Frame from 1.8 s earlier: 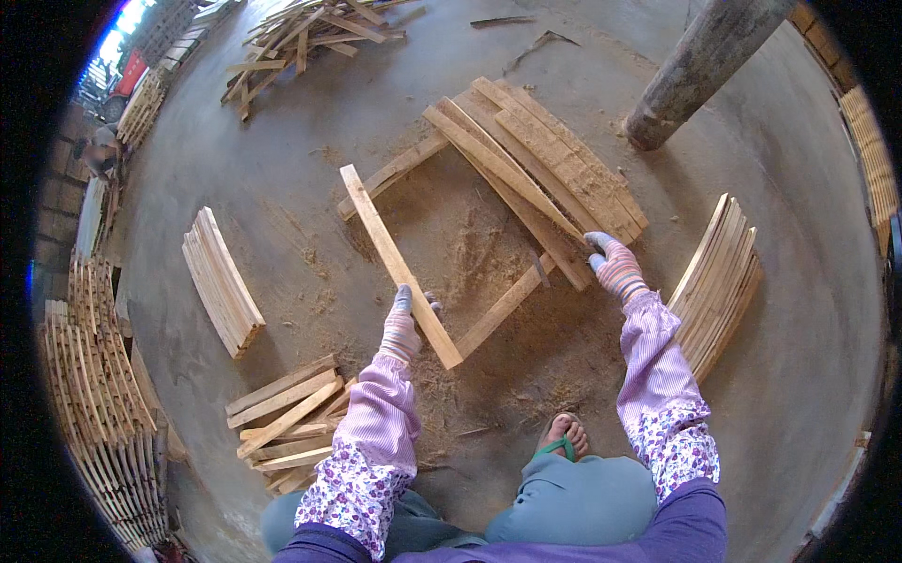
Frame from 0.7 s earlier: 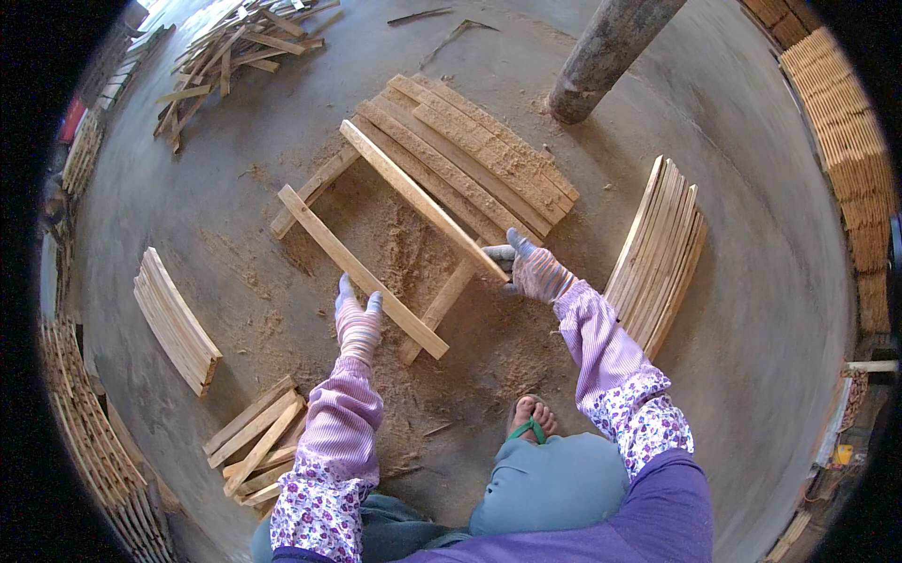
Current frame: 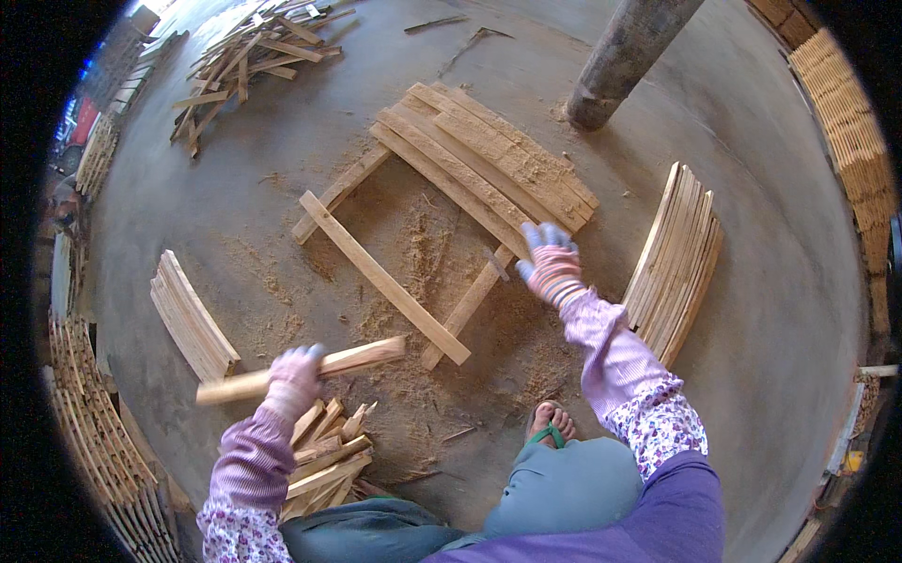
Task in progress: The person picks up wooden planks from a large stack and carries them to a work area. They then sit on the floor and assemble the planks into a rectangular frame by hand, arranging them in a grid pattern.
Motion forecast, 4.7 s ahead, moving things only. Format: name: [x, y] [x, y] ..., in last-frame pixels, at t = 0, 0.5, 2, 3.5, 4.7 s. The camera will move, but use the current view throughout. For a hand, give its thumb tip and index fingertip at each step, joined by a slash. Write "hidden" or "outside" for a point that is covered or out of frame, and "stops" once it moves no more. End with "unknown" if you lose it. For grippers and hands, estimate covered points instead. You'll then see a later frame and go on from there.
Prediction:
wooden plank: [383, 279] [383, 279] [383, 279] [383, 279] [364, 260]
wooden plank: [300, 370] [307, 457] hidden hidden hidden
wooden plank: [459, 176] [460, 187] [294, 275] [283, 458] [283, 458]
wooden plank: hidden hidden [414, 232] [647, 236] hidden
wooden plank: [445, 187] [445, 187] [445, 187] [445, 187] [385, 257]
wooden plank: hidden hidden [479, 171] [479, 171] [457, 162]
left hand: [318, 380]/[318, 362] [296, 440]/[269, 418] [322, 359]/[312, 338] [413, 318]/[376, 303] [422, 305]/[406, 289]
right hand: [515, 270]/[518, 233] [525, 236]/[512, 242] [485, 264]/[460, 279] [602, 287]/[624, 261] [535, 233]/[529, 211]

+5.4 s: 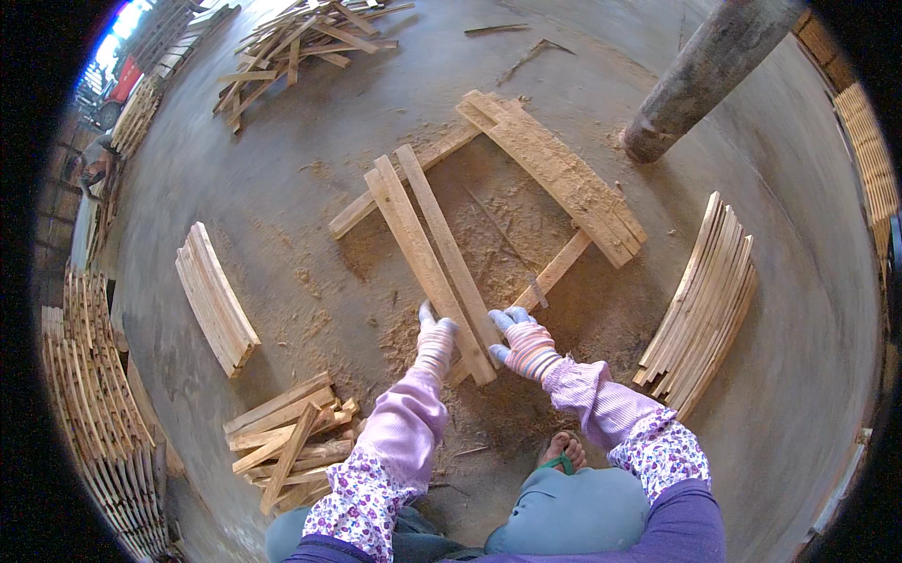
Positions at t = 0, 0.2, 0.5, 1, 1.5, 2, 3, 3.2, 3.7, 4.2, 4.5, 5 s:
wooden plank: [413, 267] [417, 282] [417, 282] [417, 282] [417, 282] [421, 278] [407, 277] [405, 281] [428, 281] [404, 287] [387, 288] [405, 280]
wooden plank: [431, 267] [426, 269] [396, 281] [263, 434] [281, 462] stops
wooden plank: [450, 248] [445, 250] [450, 245] [458, 253] [452, 257] [430, 268] [414, 271] [412, 275] [440, 273] [413, 280] [397, 282] [413, 275]
wooden plank: hidden hidden hidden hidden hidden [543, 182] [523, 178] [520, 179] [475, 241] [420, 274] [406, 273] [419, 267]
wooden plank: hidden hidden hidden hidden hidden [557, 178] [538, 174] [535, 174] [504, 249] [476, 251] [441, 256] [444, 280]
left hand: [448, 319]/[431, 297] [457, 311]/[421, 279] [410, 319]/[374, 286] [267, 494]/[259, 477] [270, 414]/[269, 387] [476, 317]/[447, 296] [457, 319]/[415, 300] [451, 322]/[412, 301] [474, 312]/[446, 294] [436, 314]/[441, 308] [449, 307]/[422, 296] [474, 308]/[406, 304]
right hand: [492, 351]/[493, 314] [489, 354]/[493, 310] [498, 342]/[498, 302] [502, 346]/[477, 315] [496, 345]/[487, 314] [474, 377]/[471, 334] [577, 261]/[598, 224] [569, 263]/[590, 228] [525, 305]/[505, 310] [495, 319]/[492, 298] [455, 316]/[473, 283] [576, 260]/[571, 229]

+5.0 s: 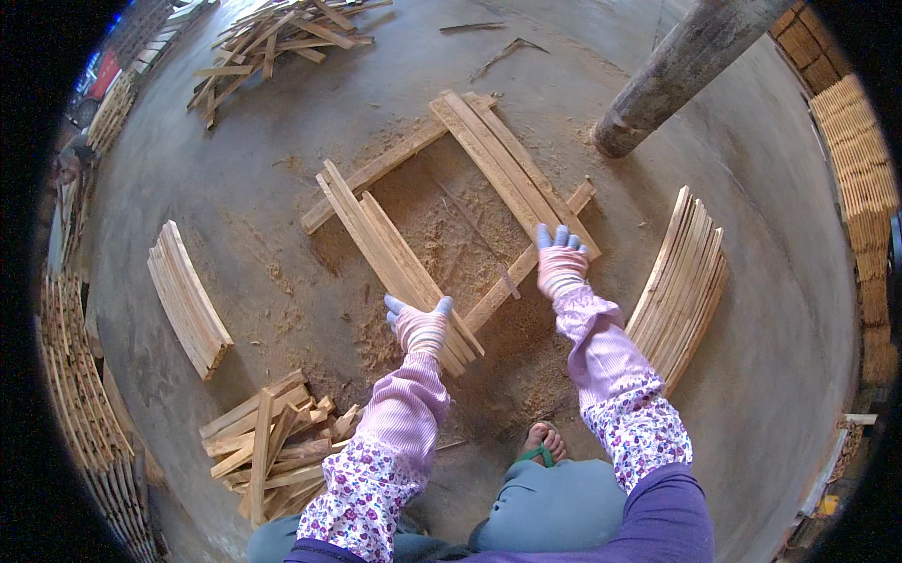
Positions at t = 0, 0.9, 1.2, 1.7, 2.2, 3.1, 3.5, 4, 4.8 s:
wooden plank: [500, 179] [451, 225] [458, 242] [258, 405] [277, 464] [269, 475] stops
wooden plank: [516, 172] [516, 172] [516, 172] [516, 172] [516, 175] [460, 214] [429, 247] [441, 246] [430, 242]
wooden plank: [534, 172] [534, 172] [534, 172] [534, 172] [528, 173] [477, 200] [446, 244] [543, 283] [645, 274]
left hand: [449, 302]/[382, 299] [444, 303]/[375, 292] [448, 310]/[387, 270] [276, 412]/[271, 383] [284, 484]/[263, 452] [433, 331]/[411, 292] [442, 319]/[384, 302] [451, 314]/[400, 278] [448, 312]/[393, 279]
right hand: [549, 254]/[544, 224] [511, 321]/[488, 300] [511, 338]/[488, 318] [567, 238]/[589, 218] [555, 264]/[568, 238] [508, 287]/[509, 268] [480, 319]/[477, 307] [523, 333]/[541, 311] [482, 342]/[493, 319]

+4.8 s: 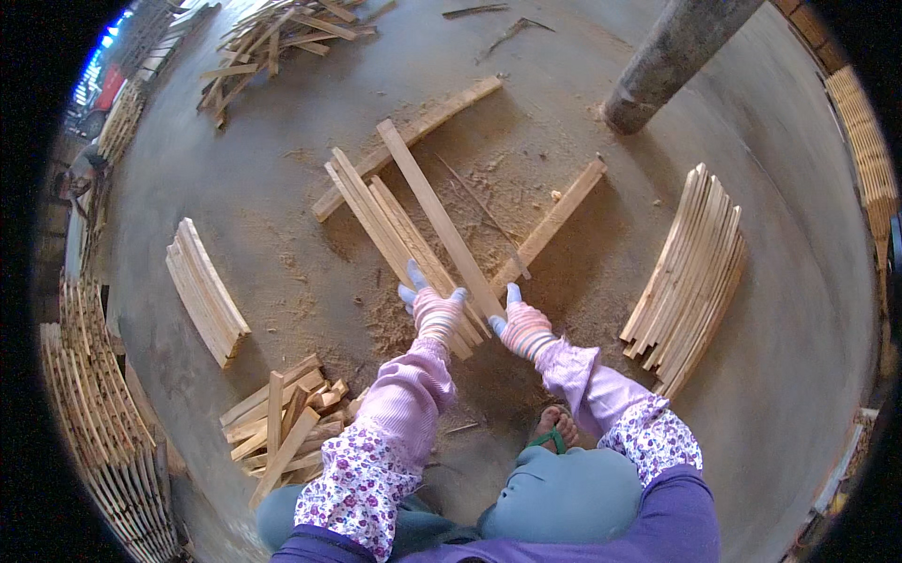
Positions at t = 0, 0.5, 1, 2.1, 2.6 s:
wooden plank: [392, 260] [387, 255] [370, 245] [281, 217] [224, 253]
wooden plank: [399, 256] [395, 249] [378, 241] [281, 215] [224, 252]
wooden plank: [404, 246] [400, 240] [383, 232] [290, 205] [229, 244]
wooden plank: [427, 256] [421, 257] [399, 247] [292, 210] [232, 248]
wooden plank: [443, 222] [418, 236] [397, 227] [296, 199] [232, 238]
left hand: [461, 293]/[406, 260] [471, 294]/[407, 267] [443, 279]/[376, 252] [320, 247]/[283, 231] [224, 357]/[204, 355]
right hand: [497, 323]/[508, 300] [468, 348]/[477, 300] [471, 300]/[489, 291] [324, 293]/[314, 248] [250, 308]/[250, 259]

